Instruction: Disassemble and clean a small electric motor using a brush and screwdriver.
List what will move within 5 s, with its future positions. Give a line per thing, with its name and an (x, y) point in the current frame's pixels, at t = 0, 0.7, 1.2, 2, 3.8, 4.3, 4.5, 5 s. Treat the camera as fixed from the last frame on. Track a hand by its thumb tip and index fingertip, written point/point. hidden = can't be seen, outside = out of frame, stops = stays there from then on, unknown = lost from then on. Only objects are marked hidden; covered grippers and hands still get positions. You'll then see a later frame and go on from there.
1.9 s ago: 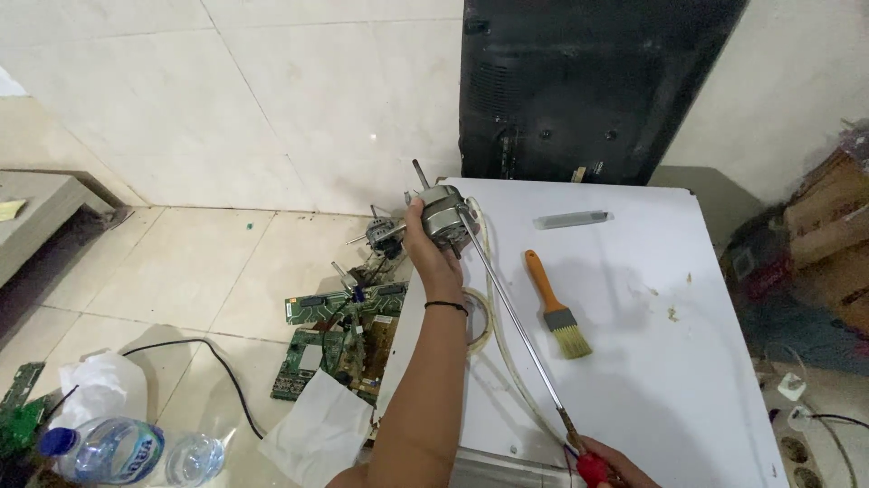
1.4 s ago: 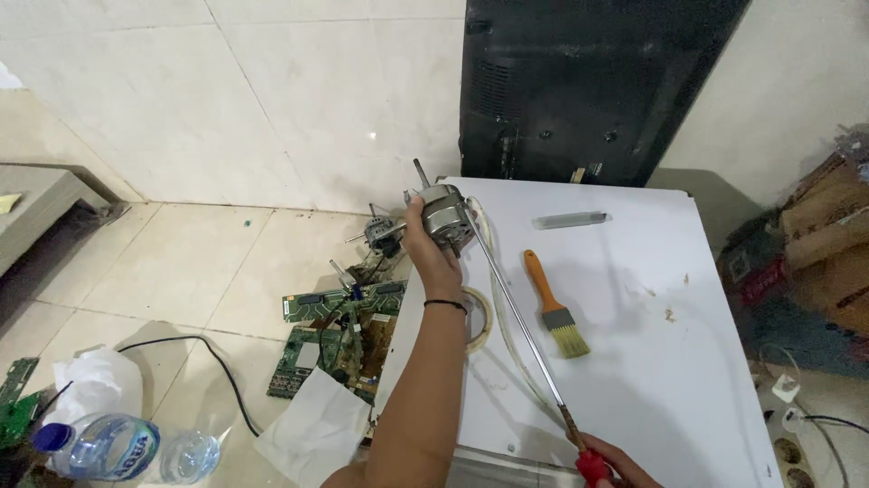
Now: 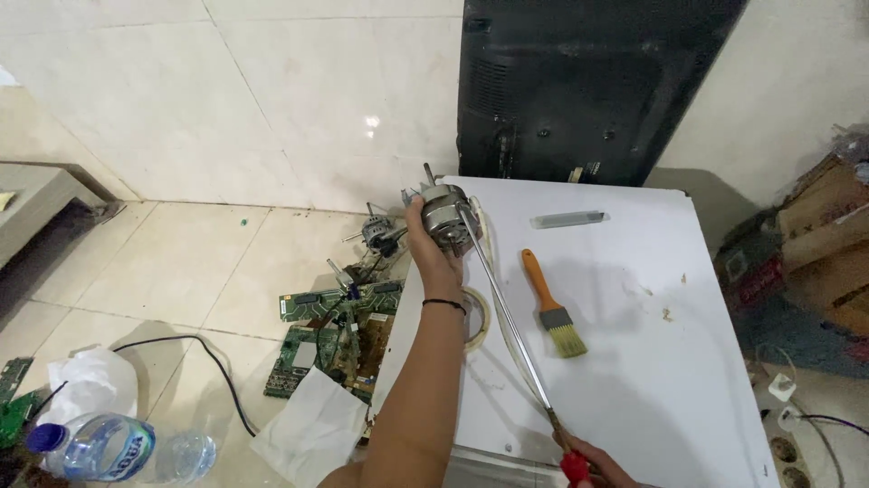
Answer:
silver electric motor with white cable: (445, 216) (445, 216) (446, 216) (444, 217) (464, 215) (468, 218) (470, 216) (484, 225)
long screwdriver with red and black handle: (547, 407) (540, 407) (543, 409) (542, 409) hidden hidden hidden (606, 413)
left hand: (416, 202)/(438, 195) (414, 204)/(435, 196) (416, 203)/(438, 194) (414, 203)/(438, 195) (436, 195)/(430, 195) (441, 194)/(424, 199) (440, 202)/(448, 191) (453, 205)/(471, 206)

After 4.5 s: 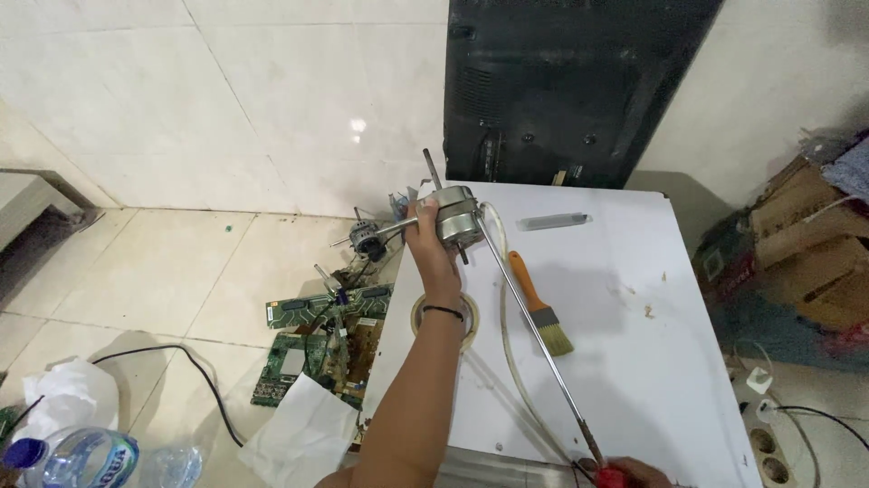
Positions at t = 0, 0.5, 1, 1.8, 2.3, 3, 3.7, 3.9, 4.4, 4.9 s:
silver electric motor with white cable: (456, 218) (470, 228) (476, 234) (467, 234) (469, 238) (470, 240) stops
long screwdriver with red and black handle: hidden (594, 411) (582, 401) (577, 378) (595, 373) (597, 380) (602, 382) stops
left hand: (427, 205)/(435, 194) (440, 208)/(457, 209) (448, 207)/(446, 211) (453, 204)/(450, 200) (467, 217)/(472, 211) (470, 221)/(477, 211) stops

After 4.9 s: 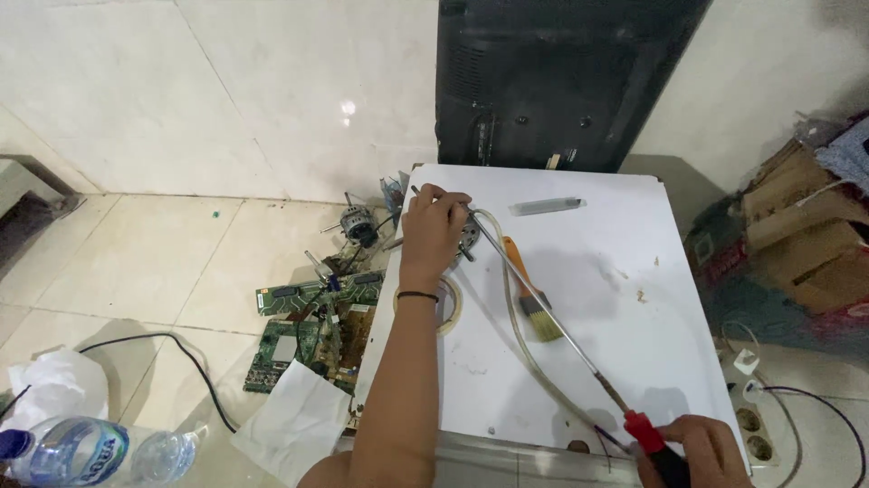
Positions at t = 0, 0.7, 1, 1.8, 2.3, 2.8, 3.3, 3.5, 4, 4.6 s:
silver electric motor with white cable: (464, 233) (467, 235) (466, 236) (466, 238) (466, 241) (463, 245) (463, 248) stops
long screwdriver with red and black handle: (596, 373) (599, 375) (598, 378) (600, 376) (601, 380) (623, 397) (592, 299) (571, 281) (643, 325) (643, 325)
left hand: (460, 208)/(469, 205) (463, 209)/(470, 206) (463, 209)/(470, 208) (458, 208)/(468, 212) (459, 209)/(465, 210) (461, 210)/(463, 214) (466, 212)/(464, 214) (464, 212)/(462, 214) (467, 214)/(463, 217) (460, 207)/(453, 217)
right hand: (645, 455)/(659, 445) (638, 451)/(658, 436) (642, 454)/(659, 444) (645, 458)/(660, 430) (646, 457)/(656, 439) (670, 482)/(665, 451) (633, 371)/(641, 335) (608, 334)/(613, 305) (509, 248)/(503, 234) (581, 383)/(580, 379)

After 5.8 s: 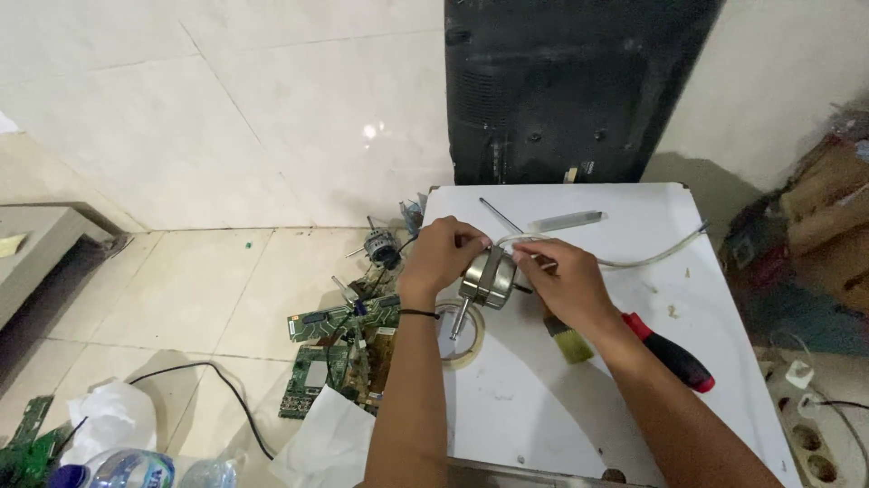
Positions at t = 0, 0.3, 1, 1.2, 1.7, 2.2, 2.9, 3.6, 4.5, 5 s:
silver electric motor with white cable: (489, 278) (504, 276) (506, 283) (508, 284) (508, 284) (506, 285) (507, 286) (502, 285) (499, 285) (497, 273)
left hand: (482, 240)/(483, 240) (494, 250)/(496, 249) (502, 251)/(502, 246) (500, 249)/(500, 250) (501, 254)/(499, 249) (504, 251)/(498, 255) (500, 255)/(499, 255) (498, 242)/(498, 237) (522, 272)/(497, 229) (517, 267)/(501, 236)
right hand: (518, 254)/(518, 250) (527, 254)/(524, 252) (526, 258)/(525, 255) (528, 260)/(526, 255) (529, 259)/(526, 255) (526, 265)/(523, 260) (528, 261)/(524, 257) (559, 285)/(558, 282) (558, 286)/(548, 279) (564, 293)/(582, 275)

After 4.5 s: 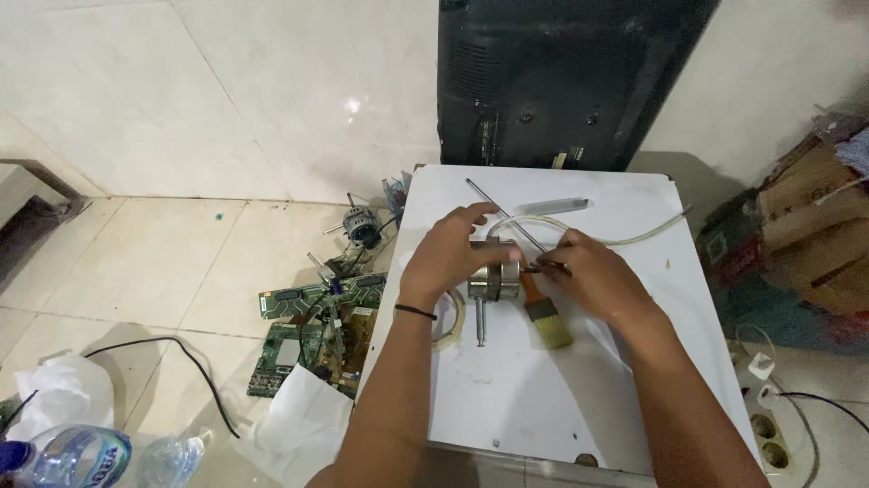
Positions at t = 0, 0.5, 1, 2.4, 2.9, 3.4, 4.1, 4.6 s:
silver electric motor with white cable: (494, 270) (492, 257) (492, 242) (493, 210) (483, 220) (482, 223) (490, 232) (483, 218)
long screwdriver with red and black handle: (538, 247) (538, 247) (587, 253) (597, 182) (578, 183) (581, 204) (591, 210) (598, 211)
left hand: (519, 257)/(495, 211) (514, 252)/(498, 219) (522, 266)/(490, 207) (520, 240)/(484, 207) (511, 265)/(485, 196) (509, 252)/(484, 184) (520, 244)/(489, 199) (519, 234)/(464, 174)
right hand: (552, 274)/(541, 265) (558, 281)/(576, 263) (595, 256)/(593, 258) (594, 202)/(596, 166) (577, 211)/(573, 175) (571, 217)/(573, 183) (577, 220)/(584, 185) (577, 218)/(586, 195)

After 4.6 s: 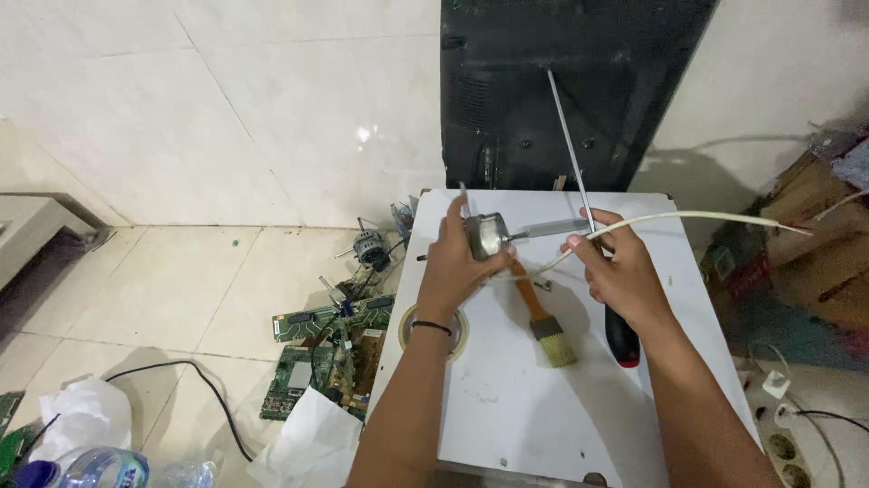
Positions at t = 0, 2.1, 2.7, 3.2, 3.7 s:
long screwdriver with red and black handle: (592, 228) (598, 425) stops
left hand: (519, 251)/(465, 196) (494, 278)/(469, 187) (488, 275)/(473, 204) (496, 270)/(488, 208) (489, 284)/(491, 211)
right hand: (574, 235)/(582, 213) (614, 477)/(601, 430) unknown

